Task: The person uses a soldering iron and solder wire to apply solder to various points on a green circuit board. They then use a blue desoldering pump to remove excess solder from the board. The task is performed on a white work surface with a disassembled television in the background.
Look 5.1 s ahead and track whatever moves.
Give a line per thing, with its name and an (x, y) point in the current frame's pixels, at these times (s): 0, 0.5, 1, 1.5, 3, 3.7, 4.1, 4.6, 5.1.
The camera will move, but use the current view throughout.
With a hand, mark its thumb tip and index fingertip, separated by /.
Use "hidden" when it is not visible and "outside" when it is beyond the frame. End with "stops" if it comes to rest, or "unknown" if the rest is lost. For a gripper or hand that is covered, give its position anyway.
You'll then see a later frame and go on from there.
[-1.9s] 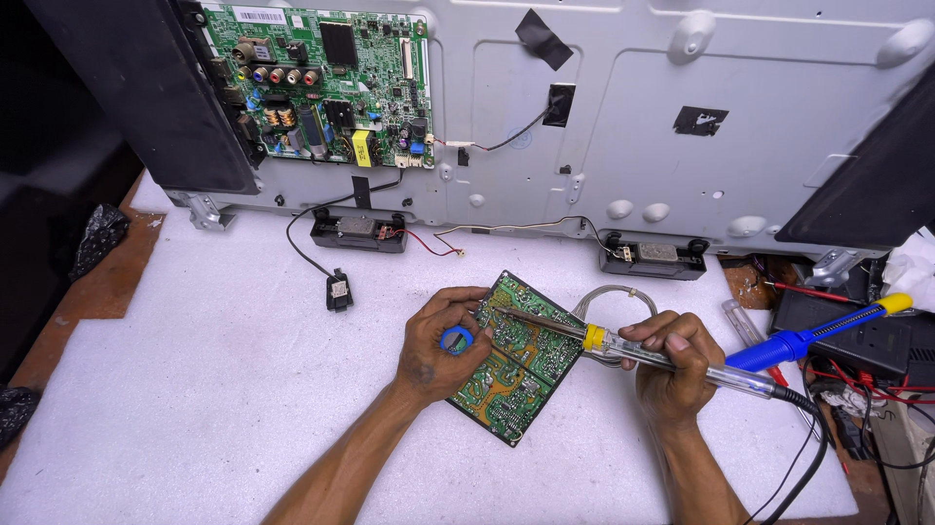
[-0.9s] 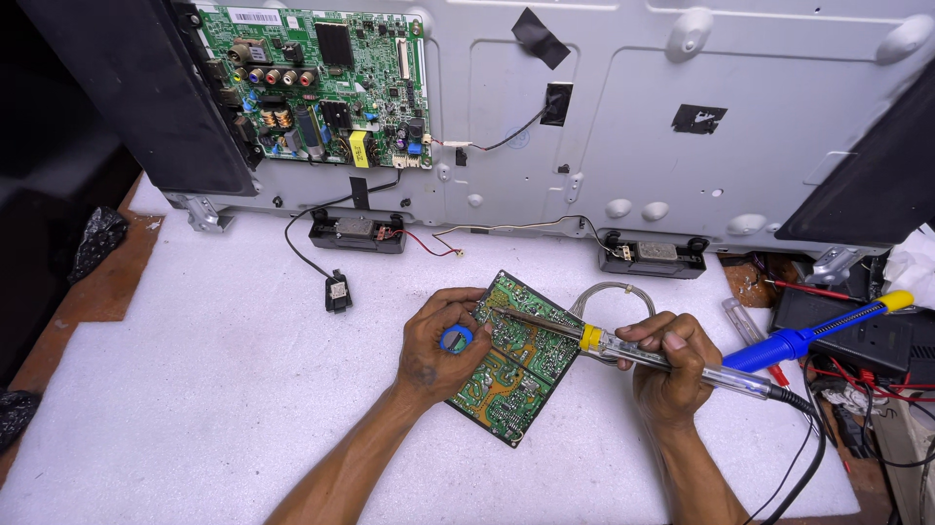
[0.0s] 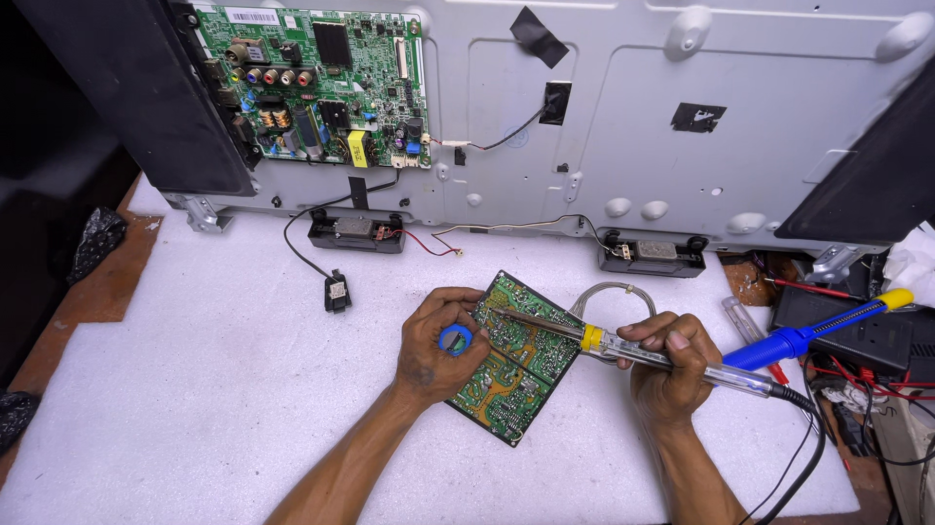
soldering iron with yellow collar: (641, 354) (640, 357) (642, 358) (641, 358) (642, 360) (558, 332) (564, 329) (574, 328) (584, 325)
blue solder wire spool: (454, 340) (455, 338) (453, 340) (454, 339) (460, 343) (480, 366) (481, 368) (477, 362) (473, 362)
left hand: (483, 331)/(471, 337) (485, 329)/(473, 336) (482, 331)/(470, 339) (482, 331)/(470, 339) (491, 340)/(485, 341) (514, 375)/(513, 362) (513, 376)/(513, 362) (512, 369)/(499, 357) (509, 365)/(503, 358)
right hand: (674, 334)/(659, 353) (671, 338)/(655, 358) (675, 341)/(659, 358) (676, 340)/(657, 357) (695, 367)/(662, 361) (534, 370)/(523, 357) (539, 367)/(530, 355) (542, 365)/(540, 358) (551, 362)/(547, 354)

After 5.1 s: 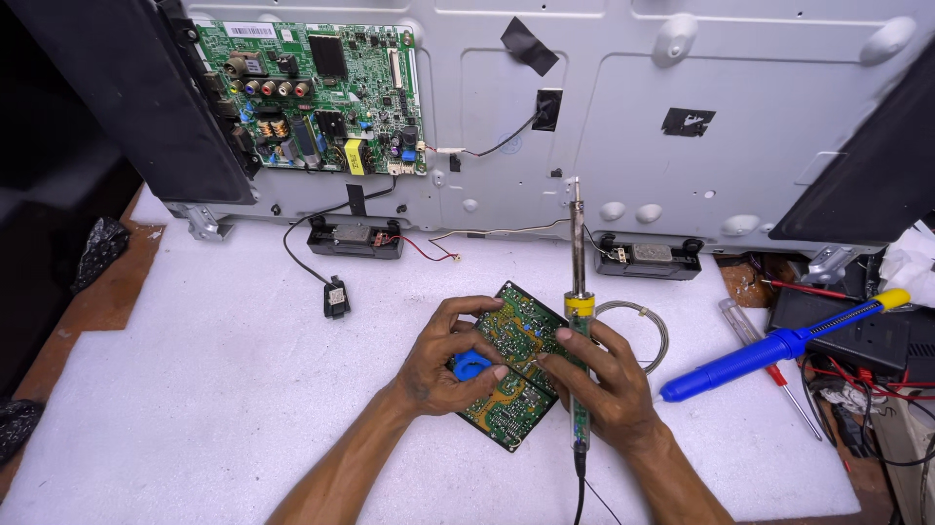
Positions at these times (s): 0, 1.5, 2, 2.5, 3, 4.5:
soldering iron with yellow collar: (580, 328) (632, 326) (630, 299) stops
blue solder wire spool: (470, 366) (459, 347) (449, 340) (442, 322) (419, 323) (389, 356)
left hand: (505, 369)/(500, 362) (459, 319)/(468, 331) (466, 313)/(465, 336) (433, 284)/(448, 300) (419, 292)/(427, 308) (378, 332)/(384, 336)
right hand: (548, 366)/(544, 358) (676, 347)/(641, 311) (693, 307)/(634, 283) (694, 308)/(637, 283) (686, 311)/(633, 283) (696, 308)/(641, 285)

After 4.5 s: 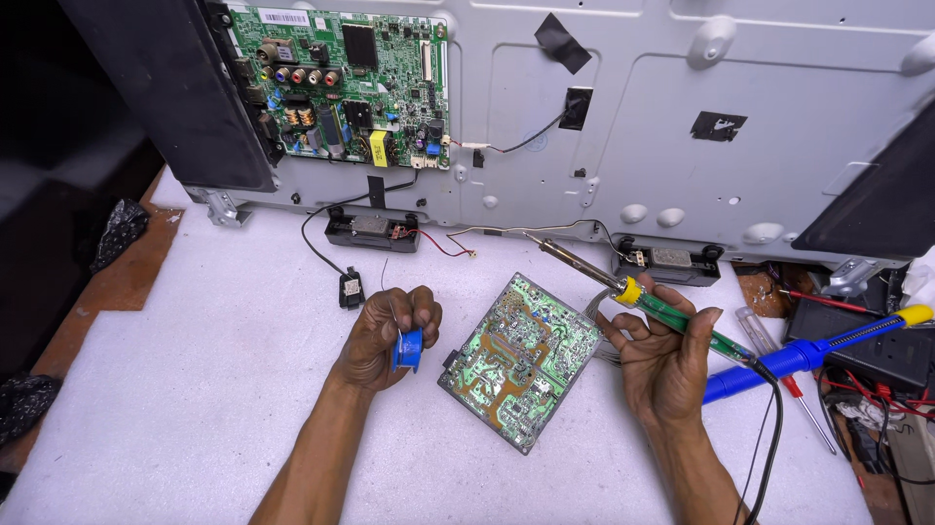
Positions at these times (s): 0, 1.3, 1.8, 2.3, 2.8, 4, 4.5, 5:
soldering iron with yellow collar: (653, 306) (652, 312) (651, 316) (661, 313) (663, 347) (664, 358) stops
green circuit board with orange traces: (520, 362) (522, 361) (525, 357) (512, 334) stops
blue solder wire spool: (408, 349) (467, 344) (470, 343) (457, 331) (462, 336) stops
left hand: (397, 324)/(403, 329) (497, 321)/(491, 330) (496, 321)/(490, 328) (480, 310)/(472, 317) (479, 309)/(478, 322) (490, 334)/(481, 338) (491, 333)/(489, 331) (496, 337)/(488, 341)
right hand: (719, 316)/(663, 290) (716, 319)/(663, 295) (714, 325)/(662, 297) (714, 329)/(672, 299) (680, 353)/(676, 338) (670, 359)/(675, 345) (667, 357)/(672, 343) (659, 360)/(665, 346)

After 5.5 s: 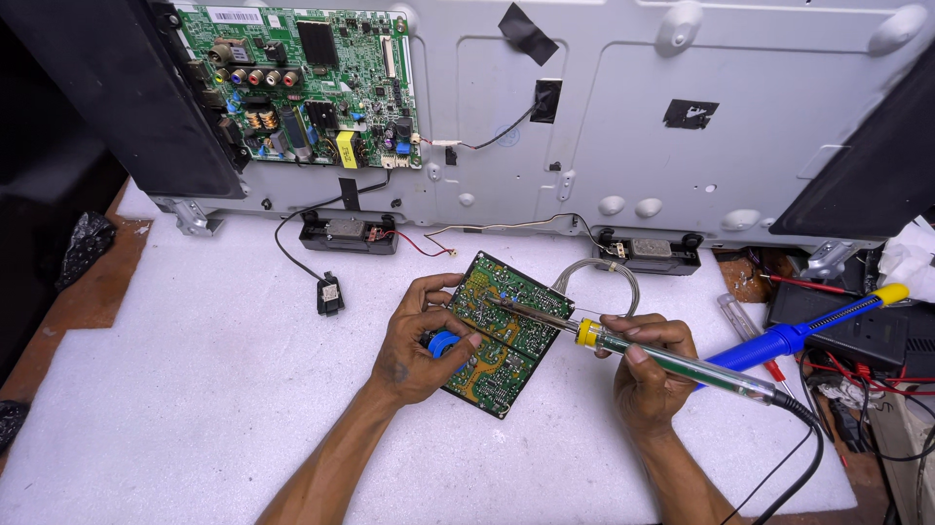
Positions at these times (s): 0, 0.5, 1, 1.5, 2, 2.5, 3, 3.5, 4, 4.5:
right hand: (634, 349)/(636, 336) (635, 341)/(639, 330) (630, 340)/(635, 334) (630, 347)/(635, 339) (626, 347)/(632, 339) (630, 357)/(633, 339) (627, 362)/(628, 343) (627, 361)/(630, 342) (621, 364)/(623, 349) (619, 360)/(623, 343)

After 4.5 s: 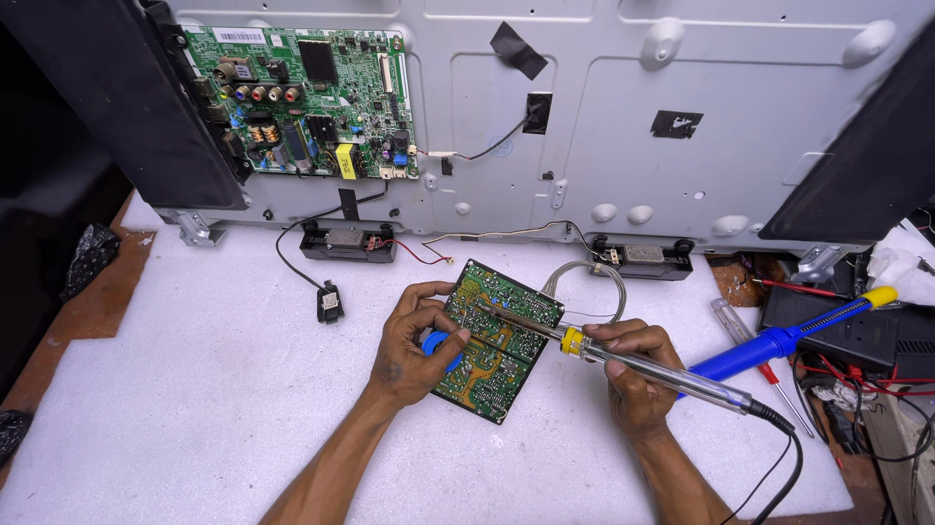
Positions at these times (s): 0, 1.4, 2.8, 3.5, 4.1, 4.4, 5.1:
soldering iron with yellow collar: (617, 360) (640, 348) (584, 351) (571, 327) (589, 313) (591, 310) (553, 315)
left hand: (467, 334)/(459, 339) (471, 332)/(466, 332) (443, 328)/(440, 336) (447, 326)/(438, 340) (450, 334)/(437, 341) (455, 330)/(441, 341) (448, 313)/(439, 325)
right hand: (612, 362)/(616, 346) (644, 354)/(646, 337) (560, 384)/(571, 373) (516, 385)/(550, 353) (526, 373)/(570, 334) (530, 362)/(570, 330) (525, 372)/(531, 332)

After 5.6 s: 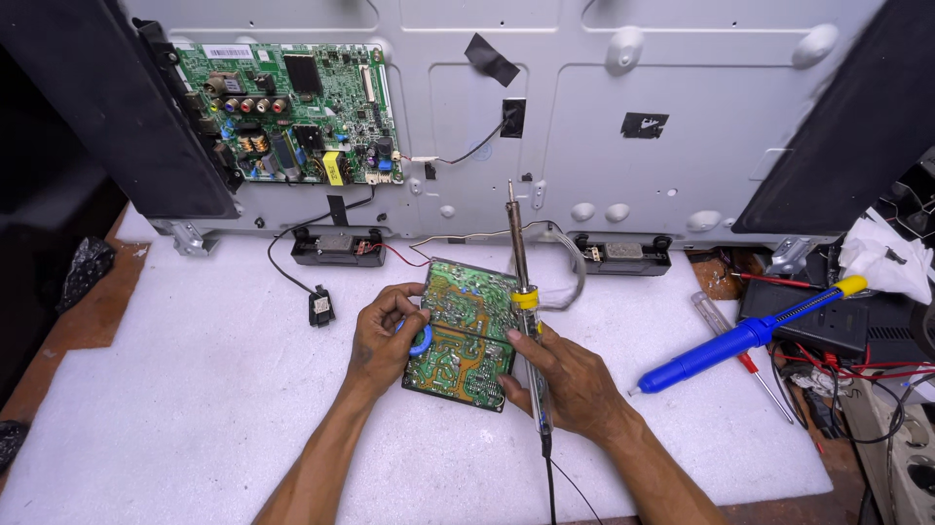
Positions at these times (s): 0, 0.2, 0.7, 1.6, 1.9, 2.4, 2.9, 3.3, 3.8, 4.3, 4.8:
soldering iron with yellow collar: (527, 321) (530, 320) (540, 314) (541, 315) (540, 318) (539, 316) (534, 314) (521, 324) (511, 349) (650, 304) (655, 300)
green circuit board with orange traces: (466, 334) (464, 335) (466, 338) (466, 341) (466, 343) (466, 341) (468, 338) (466, 338) (471, 331) (526, 298) (529, 297)
blue solder wire spool: (416, 337) (418, 340) (416, 343) (417, 341) (418, 342) (418, 343) (414, 343) (417, 341) (411, 342) (425, 348) (436, 362)
small clear bubble wrap bag: hidden hidden hidden hidden hidden hidden hidden hidden (428, 377) (428, 377) (462, 378)
left hand: (426, 313)/(416, 327) (425, 314)/(415, 327) (422, 317)/(412, 330) (424, 315)/(410, 328) (425, 314)/(412, 332) (424, 315)/(412, 330) (422, 318)/(409, 330) (423, 315)/(413, 328) (418, 312)/(417, 321) (432, 321)/(425, 332) (456, 368)/(450, 367)
right hand: (501, 379)/(514, 337) (503, 380)/(517, 336) (510, 372)/(529, 331) (512, 371)/(530, 335) (513, 373)/(530, 339) (512, 370)/(527, 334) (511, 367)/(520, 330) (491, 404)/(508, 343) (499, 399)/(505, 382) (595, 331)/(641, 318) (599, 329)/(648, 314)

